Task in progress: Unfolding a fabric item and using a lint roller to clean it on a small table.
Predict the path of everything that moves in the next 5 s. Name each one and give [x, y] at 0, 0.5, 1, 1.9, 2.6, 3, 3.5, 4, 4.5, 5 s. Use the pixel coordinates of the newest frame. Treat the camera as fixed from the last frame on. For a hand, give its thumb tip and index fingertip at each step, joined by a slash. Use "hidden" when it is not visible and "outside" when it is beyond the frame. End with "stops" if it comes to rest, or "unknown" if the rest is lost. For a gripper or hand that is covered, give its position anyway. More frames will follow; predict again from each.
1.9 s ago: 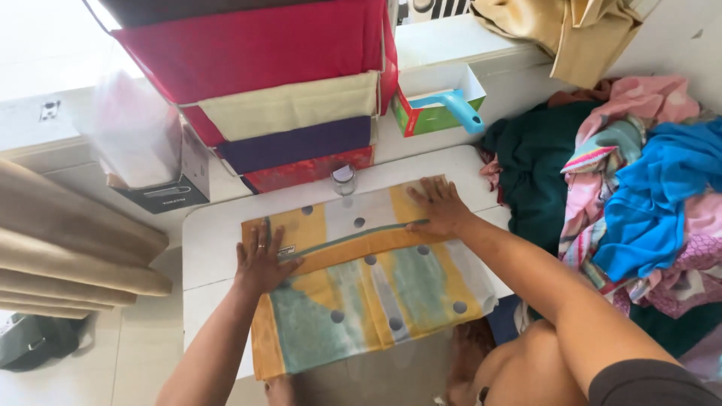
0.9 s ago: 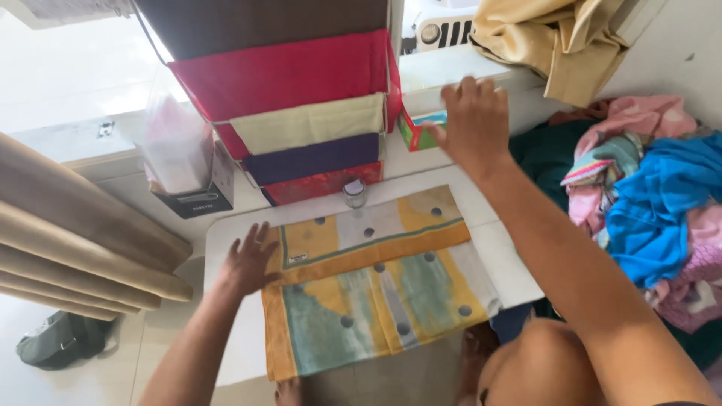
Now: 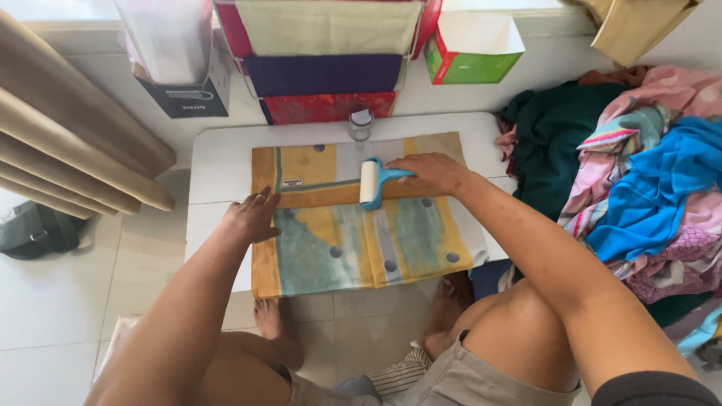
blue lint roller: [381, 180] [478, 173] [451, 179] [444, 143] [420, 160] [419, 159] [451, 149] [430, 147] [450, 153] [453, 169]
right hand: [401, 178]/[387, 165] [502, 175]/[487, 158] [469, 179]/[464, 169] [458, 150]/[459, 136] [444, 158]/[422, 151] [440, 156]/[424, 149] [468, 144]/[452, 138] [454, 138]/[438, 135] [471, 151]/[469, 145] [473, 169]/[473, 167]

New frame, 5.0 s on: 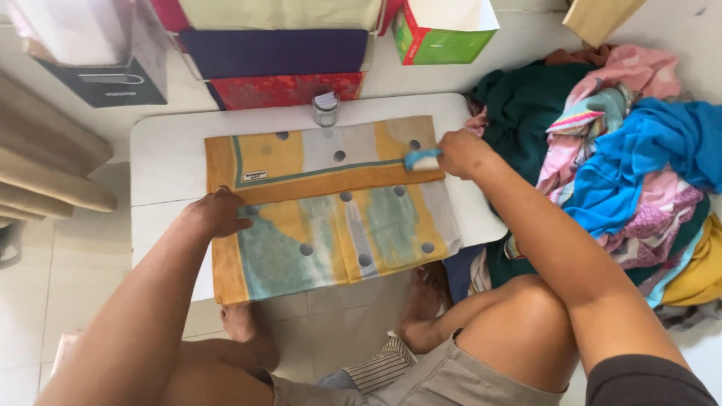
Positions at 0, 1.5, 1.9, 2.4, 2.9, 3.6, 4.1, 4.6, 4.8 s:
blue lint roller: [424, 159] [260, 172] [253, 151] [278, 141] [233, 153] [329, 148] [411, 140] [433, 132] [424, 176]
left hand: [248, 224]/[241, 206] [219, 211]/[200, 195] [222, 216]/[205, 182] [226, 221]/[210, 186] [230, 222]/[209, 184] [232, 230]/[218, 202] [228, 233]/[215, 209] [226, 229]/[215, 206] [236, 229]/[229, 205]
right hand: [445, 160]/[444, 158] [263, 166]/[255, 165] [265, 145]/[252, 143] [287, 132]/[274, 133] [239, 144]/[232, 143] [346, 147]/[335, 140] [432, 137]/[418, 131] [454, 135]/[445, 128] [443, 166]/[441, 163]

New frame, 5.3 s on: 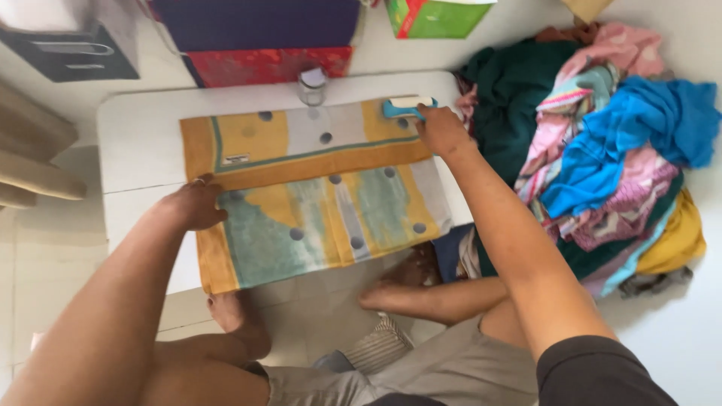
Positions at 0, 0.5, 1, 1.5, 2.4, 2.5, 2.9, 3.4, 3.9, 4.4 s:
blue lint roller: [408, 108] [417, 125] [417, 125] [417, 125] [412, 118] [409, 116] [426, 146] [354, 172] [411, 164] [443, 162]
yellow and green patterned scarf: [317, 189] [317, 189] [329, 176] [329, 179] [318, 175] stops
left hand: [225, 214]/[217, 191] [255, 201]/[257, 186] [442, 210]/[463, 191] [439, 212]/[458, 195] [302, 187]/[309, 164] [265, 193]/[264, 167] [226, 214]/[219, 187] [222, 221]/[208, 194] [221, 222]/[207, 196] [213, 225]/[207, 191]
right hand: [420, 122]/[418, 108] [452, 183]/[454, 166] [460, 225]/[463, 219] [471, 236]/[475, 237] [418, 154]/[442, 126] [416, 151]/[429, 126] [446, 154]/[443, 139] [384, 171]/[369, 165] [441, 165]/[424, 157] [471, 163]/[452, 154]

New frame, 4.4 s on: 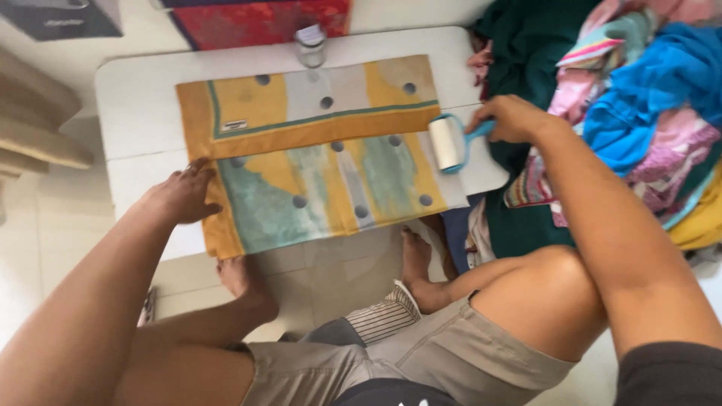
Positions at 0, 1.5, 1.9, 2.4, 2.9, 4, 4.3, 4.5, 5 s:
blue lint roller: [457, 141] [247, 178] [381, 167] [449, 154] [308, 204] [281, 212] [353, 199] [405, 184] [455, 176]
left hand: [216, 207]/[209, 173] [193, 177]/[201, 157] [207, 195]/[203, 180] [209, 194]/[200, 178] [205, 186]/[198, 172] [181, 196]/[213, 190] [178, 197]/[208, 191] [175, 197]/[204, 193] [181, 187]/[192, 192]
right hand: [486, 142]/[465, 132] [269, 189]/[245, 183] [406, 174]/[385, 168] [473, 156]/[452, 154] [323, 208]/[305, 211] [301, 213]/[279, 215] [377, 201]/[357, 201] [430, 188]/[411, 185] [484, 177]/[459, 168]

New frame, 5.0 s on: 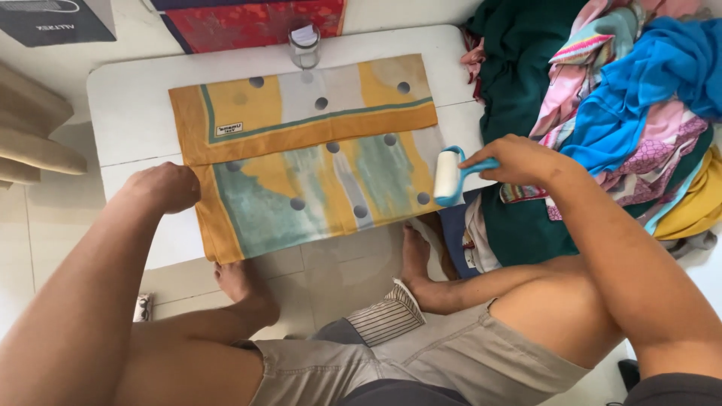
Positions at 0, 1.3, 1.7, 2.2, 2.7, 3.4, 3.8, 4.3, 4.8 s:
blue lint roller: [457, 174] [433, 176] [433, 177] [427, 181] [382, 144] [385, 195] [371, 186] [232, 221] [293, 192]
left hand: [183, 189]/[193, 194] [206, 189]/[204, 176] [210, 191]/[207, 176] [215, 191]/[210, 176] [216, 191]/[210, 174] [220, 190]/[212, 175] [216, 191]/[207, 179] [196, 165]/[211, 156] [198, 167]/[211, 148]
right hand: [489, 174]/[464, 165] [462, 176]/[455, 173] [460, 175]/[455, 171] [450, 181]/[445, 175] [407, 152]/[410, 150] [405, 185]/[409, 186] [392, 184]/[379, 177] [260, 222]/[242, 217] [328, 180]/[315, 183]

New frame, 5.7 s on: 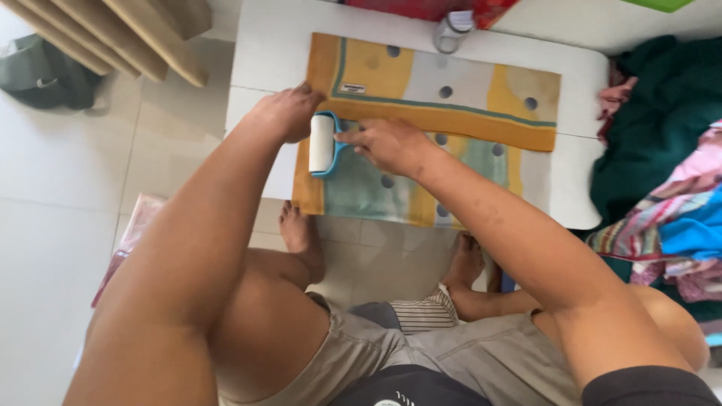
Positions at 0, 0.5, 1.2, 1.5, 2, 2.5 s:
blue lint roller: [329, 144] [502, 162] outside outside hidden hidden
yellow and green patterned scarf: [426, 135] [426, 135] [426, 135] [426, 135] [426, 135] [446, 131]
left hand: [302, 124]/[319, 100] [300, 157]/[302, 134] [333, 184]/[344, 171] [403, 229]/[406, 195] [344, 214]/[361, 198] [341, 200]/[353, 191]
right hand: [361, 151]/[341, 140] [535, 173]/[519, 159] outside outside [524, 249]/[520, 200] [548, 216]/[536, 204]

